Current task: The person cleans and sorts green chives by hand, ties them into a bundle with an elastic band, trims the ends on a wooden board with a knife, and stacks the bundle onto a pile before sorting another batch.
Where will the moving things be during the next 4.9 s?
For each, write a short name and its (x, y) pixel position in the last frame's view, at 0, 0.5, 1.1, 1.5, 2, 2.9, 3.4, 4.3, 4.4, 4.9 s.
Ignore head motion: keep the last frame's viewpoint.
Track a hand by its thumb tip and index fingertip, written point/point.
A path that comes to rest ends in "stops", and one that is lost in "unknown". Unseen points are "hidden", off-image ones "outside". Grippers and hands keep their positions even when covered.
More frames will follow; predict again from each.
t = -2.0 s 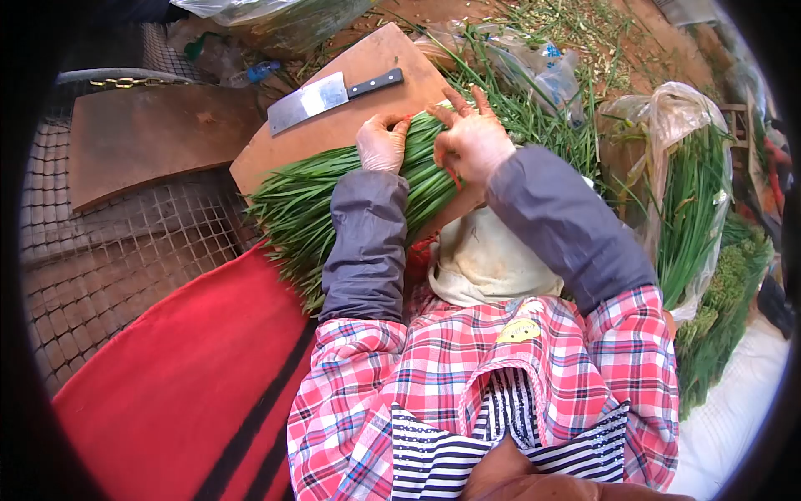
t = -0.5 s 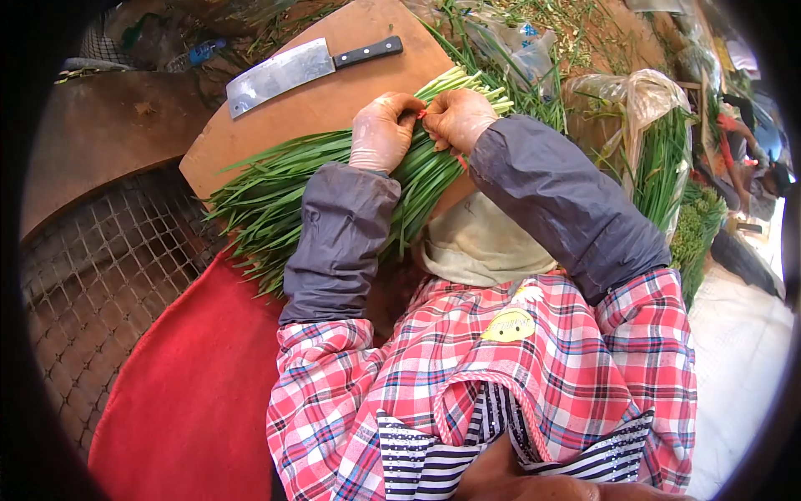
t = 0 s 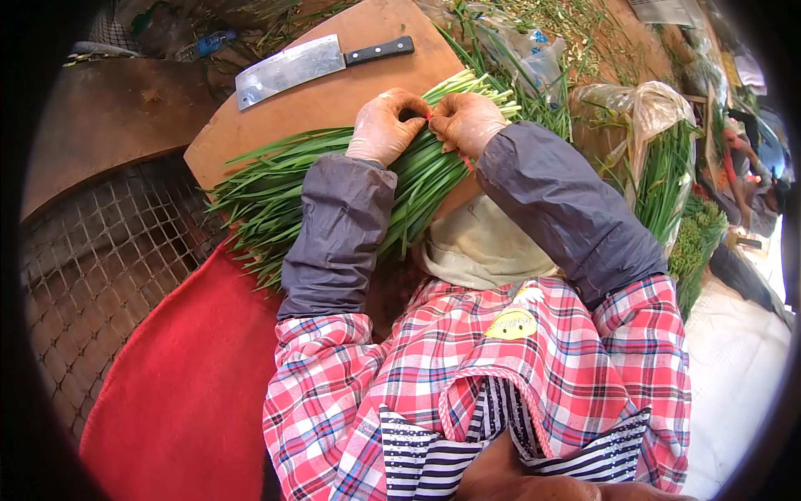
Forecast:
large bundle of green chives: (369, 169) (387, 169) (397, 169) (395, 175) (365, 157) (351, 164) (349, 158) (358, 149) (366, 138) (353, 129)
red tie band: (429, 115) (430, 115) (428, 128) (427, 135) (420, 142) (418, 149) (421, 143) (412, 132) (410, 130) (405, 124)
left hand: (417, 123)/(420, 113) (425, 121)/(422, 112) (414, 115)/(410, 111) (415, 126)/(409, 122) (420, 152)/(417, 155) (429, 169)/(399, 100) (424, 160)/(395, 94) (422, 186)/(401, 109) (397, 173)/(382, 95) (405, 148)/(390, 83)
right hand: (433, 126)/(439, 128) (433, 122)/(441, 127) (438, 129)/(441, 115) (426, 146)/(433, 140) (440, 164)/(435, 142) (418, 164)/(415, 162) (409, 159)/(427, 178) (402, 146)/(402, 147) (395, 132)/(395, 137) (417, 161)/(416, 166)

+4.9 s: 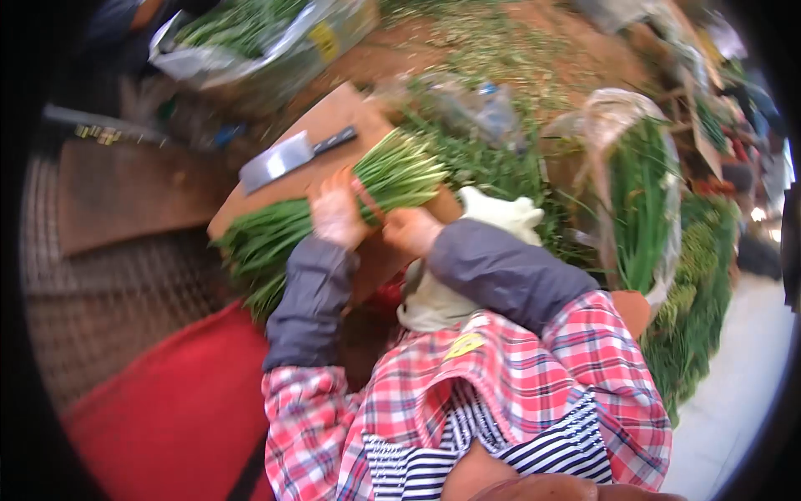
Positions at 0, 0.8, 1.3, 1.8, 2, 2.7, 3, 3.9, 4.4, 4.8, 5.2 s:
large bundle of green chives: (328, 210) (322, 236) (378, 121) (301, 160) (295, 145) (399, 187) (390, 191) (399, 193) (407, 185) (405, 176) (416, 164)
red tie band: (368, 200) hidden hidden hidden hidden (339, 227) (341, 225) (354, 243) (359, 244) (366, 245) (373, 246)
left hand: (373, 220)/(350, 169) (341, 254)/(360, 227) (351, 214)/(342, 190) (339, 233)/(351, 216) (338, 237)/(349, 219) (283, 236)/(277, 220) (265, 234)/(257, 214) (354, 275)/(333, 212) (357, 243)/(333, 204) (354, 233)/(334, 210) (366, 254)/(339, 215)
right hand: (384, 229)/(385, 234) (361, 241)/(378, 195) (369, 251)/(358, 181) (363, 244)/(350, 194) (359, 257)/(345, 214) (390, 253)/(387, 257) (382, 240)/(378, 268) (361, 265)/(361, 269) (369, 265)/(370, 272) (338, 256)/(338, 244) (399, 213)/(381, 206)

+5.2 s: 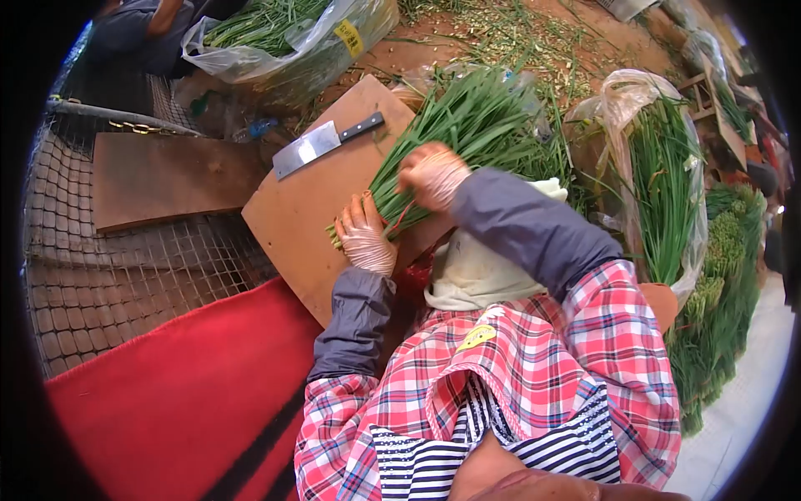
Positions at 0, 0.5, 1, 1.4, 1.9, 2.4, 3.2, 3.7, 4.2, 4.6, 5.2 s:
large bundle of green chives: (438, 144) (412, 165) (428, 156) (428, 150) (427, 155) (417, 168) (255, 250) (302, 244) (369, 200) (347, 203) (345, 201)
cleaver with black handle: (324, 144) (324, 144) (324, 144) (324, 144) (324, 144) (324, 144) (324, 144) (332, 147) (448, 95) (443, 157) (420, 135)
red tie band: (398, 222) (394, 223) (372, 203) (372, 203) (376, 205) (378, 215) (232, 238) (287, 263) (375, 194) hidden hidden
left hand: (393, 230)/(366, 192) (392, 230)/(364, 190) (368, 239)/(346, 194) (366, 237)/(344, 194) (368, 238)/(346, 194) (369, 246)/(336, 208) (240, 274)/(240, 227) (304, 278)/(289, 231) (367, 214)/(355, 173) (421, 181)/(388, 130) (412, 173)/(391, 143)
right hand: (422, 190)/(406, 183) (444, 175)/(407, 153) (575, 133)/(576, 130) (441, 174)/(458, 169) (438, 182)/(446, 178) (515, 158)/(496, 99) (328, 300)/(303, 249) (368, 163)/(357, 138) (471, 145)/(468, 121) (480, 201)/(474, 176) (454, 171)/(451, 168)

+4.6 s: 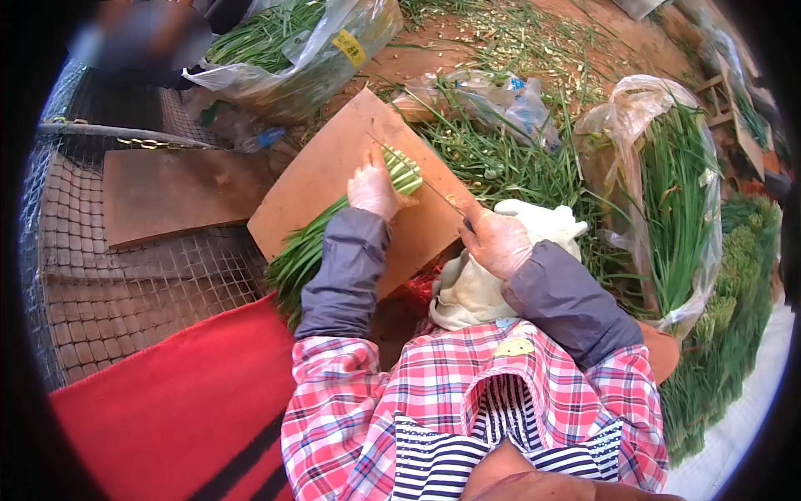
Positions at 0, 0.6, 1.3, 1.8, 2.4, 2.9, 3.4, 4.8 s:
large bundle of green chives: (338, 225) (337, 223) (351, 234) (426, 262) (628, 226) (698, 390) (681, 441) hidden
cleaver with black handle: (425, 184) (410, 163) (389, 164) (334, 145) stops
red tie band: hidden hidden (353, 254) (424, 260) (642, 202) (734, 390) (703, 467) hidden
left hand: (412, 203)/(378, 151) (404, 194)/(383, 163) (349, 257)/(341, 209) (411, 244)/(435, 225) (653, 188)/(647, 181) (669, 308)/(676, 280) (677, 264)/(676, 241) (384, 271)/(384, 270)
right hand: (464, 229)/(460, 203) (443, 193)/(443, 189) (408, 188)/(412, 172) (463, 204)/(465, 159) (571, 303)/(635, 239) (696, 401)/(699, 389) (691, 454)/(686, 458) (560, 231)/(565, 220)

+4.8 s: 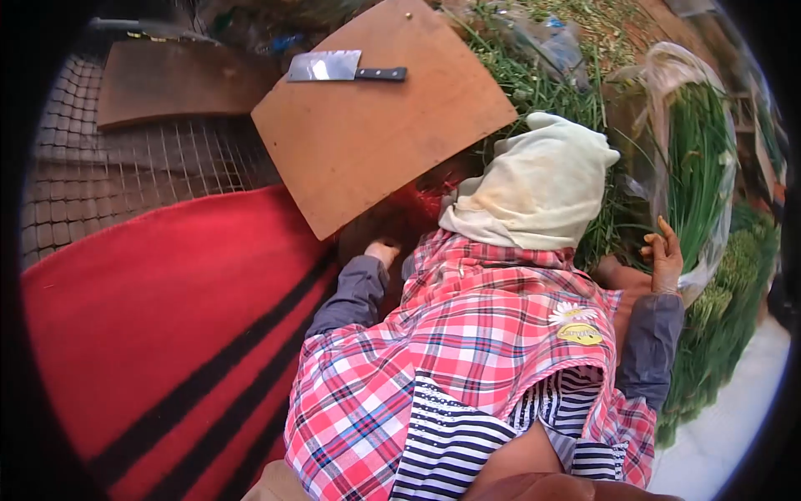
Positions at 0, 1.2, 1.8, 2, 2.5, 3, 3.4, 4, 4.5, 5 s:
red tie band: hidden (445, 168) (428, 71) (432, 79) (439, 99) stops
handful of green chives: hidden hidden hidden hidden hidden hidden (687, 204) (719, 209) (742, 212) (699, 178)
clear plastic bag of chives: (682, 163) (682, 163) (682, 163) (682, 163) (675, 163) (682, 176) (698, 185) stops
left hand: (398, 248)/(397, 246) (430, 145)/(435, 138) (438, 78)/(423, 59) (415, 95)/(406, 72) (413, 87)/(406, 65) (699, 244)/(707, 232) (675, 261)/(679, 250) (680, 247)/(679, 236) (690, 262)/(686, 252) (723, 176)/(711, 168)
right hand: (656, 234)/(659, 219) (634, 223)/(630, 212) (644, 215)/(638, 202) (668, 238)/(664, 226) (698, 266)/(698, 259) (694, 298)/(690, 297) (668, 266)/(698, 255) (708, 272)/(710, 264) (726, 264)/(731, 256) (676, 256)/(680, 229)

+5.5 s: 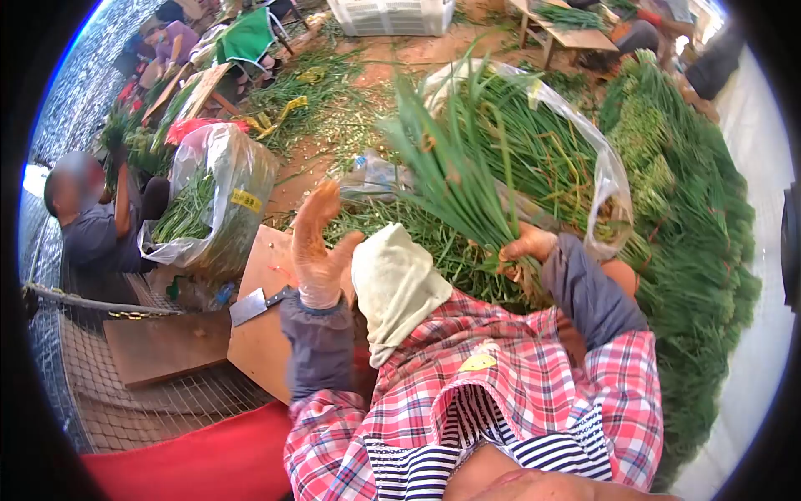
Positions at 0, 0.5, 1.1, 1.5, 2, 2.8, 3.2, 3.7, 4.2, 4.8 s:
handful of green chives: (463, 182) (445, 326) (416, 286) (413, 293) (409, 301) (397, 292) (378, 288) (373, 282) (407, 279) (402, 275)
left hand: (363, 235)/(329, 190) (447, 353)/(461, 324) (417, 331)/(417, 306) (412, 340)/(411, 299) (408, 347)/(404, 302) (400, 333)/(398, 301) (377, 340)/(389, 322) (384, 323)/(393, 311) (406, 328)/(407, 298) (407, 322)/(400, 287)
right hand: (502, 258)/(481, 242) (506, 294)/(496, 282) (485, 234)/(489, 213) (460, 240)/(462, 235) (437, 229)/(433, 223) (438, 246)/(436, 249) (498, 223)/(493, 214) (494, 209)/(489, 210) (461, 213)/(459, 216) (453, 255)/(445, 228)

